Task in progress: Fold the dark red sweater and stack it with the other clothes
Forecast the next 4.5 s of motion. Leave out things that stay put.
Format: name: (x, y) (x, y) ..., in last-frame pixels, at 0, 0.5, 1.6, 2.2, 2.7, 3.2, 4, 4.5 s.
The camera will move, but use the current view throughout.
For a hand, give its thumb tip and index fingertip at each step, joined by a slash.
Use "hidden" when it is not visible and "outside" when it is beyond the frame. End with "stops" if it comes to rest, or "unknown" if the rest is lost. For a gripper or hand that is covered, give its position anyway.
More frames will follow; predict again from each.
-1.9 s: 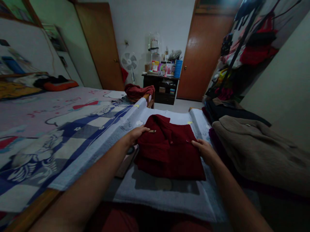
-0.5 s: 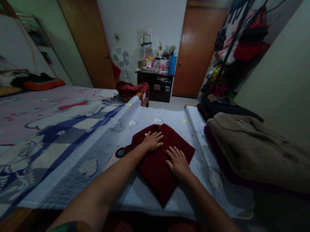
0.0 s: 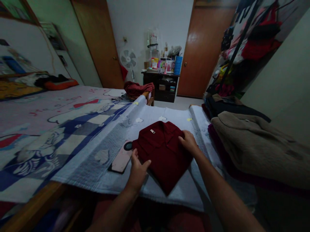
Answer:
dark red sweater: (164, 153) (164, 153) (163, 152) (166, 149) (208, 124) (285, 127) (287, 142) (278, 142)
left hand: (150, 159)/(139, 148) (154, 158)/(151, 153) (146, 150)/(149, 146) (148, 147)/(152, 140) unknown
right hand: (179, 137)/(180, 133) (178, 136)/(181, 136) (178, 138)/(176, 135) (185, 131)/(182, 124) (248, 108)/(243, 98) outside outside outside

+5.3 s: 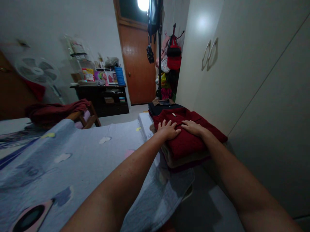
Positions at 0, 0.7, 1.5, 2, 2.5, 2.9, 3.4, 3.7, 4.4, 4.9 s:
left hand: (183, 131)/(179, 126) (160, 133)/(158, 124) (95, 185)/(94, 175) stops

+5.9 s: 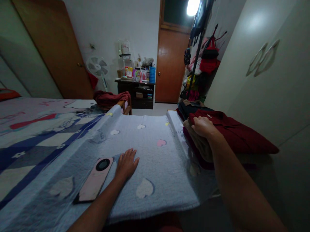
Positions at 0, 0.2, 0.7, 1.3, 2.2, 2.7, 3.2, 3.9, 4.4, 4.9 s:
dark red sweater: (227, 131) (227, 132) (226, 131) (202, 134) (164, 139) (170, 136) (159, 139) (153, 143) (153, 141) (148, 148)
left hand: (137, 158)/(135, 151) (137, 158)/(136, 151) (136, 158)/(135, 151) (159, 135)/(163, 138) unknown
right hand: (192, 126)/(193, 123) (199, 122)/(200, 118) (195, 119)/(194, 116) (156, 147)/(154, 147) (172, 146)/(169, 136) (168, 138)/(164, 125) (163, 132)/(162, 129) (161, 134)/(166, 131) (163, 136)/(163, 133) (170, 133)/(175, 126)

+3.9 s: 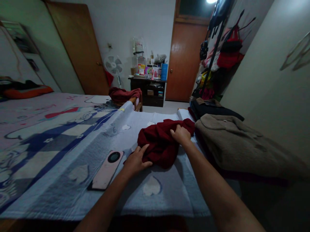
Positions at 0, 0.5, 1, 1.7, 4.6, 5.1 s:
dark red sweater: (162, 141) (163, 139) (157, 146) (156, 152) (81, 122) (75, 127)
left hand: (151, 162)/(149, 145) (144, 151)/(145, 144) (137, 152)/(134, 148) (164, 137)/(162, 128) (93, 149)/(101, 130) (60, 154)/(60, 156)
right hand: (171, 133)/(176, 130) (173, 135)/(173, 132) (181, 132)/(187, 126) (171, 138)/(171, 132) (156, 147)/(157, 145) (157, 147)/(157, 145)

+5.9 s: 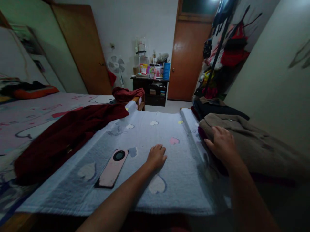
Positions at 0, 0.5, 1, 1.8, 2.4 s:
beige fleece jacket: (249, 147) (255, 146) (238, 145) (191, 136) (187, 146)
left hand: (166, 157)/(166, 152) (209, 139)/(209, 140) (202, 135)/(203, 128) (151, 124)/(146, 118) (174, 151)/(171, 131)
right hand: (206, 139)/(209, 130) (235, 133)/(228, 125) (246, 136)/(250, 128) (182, 143)/(181, 135) (198, 140)/(199, 131)

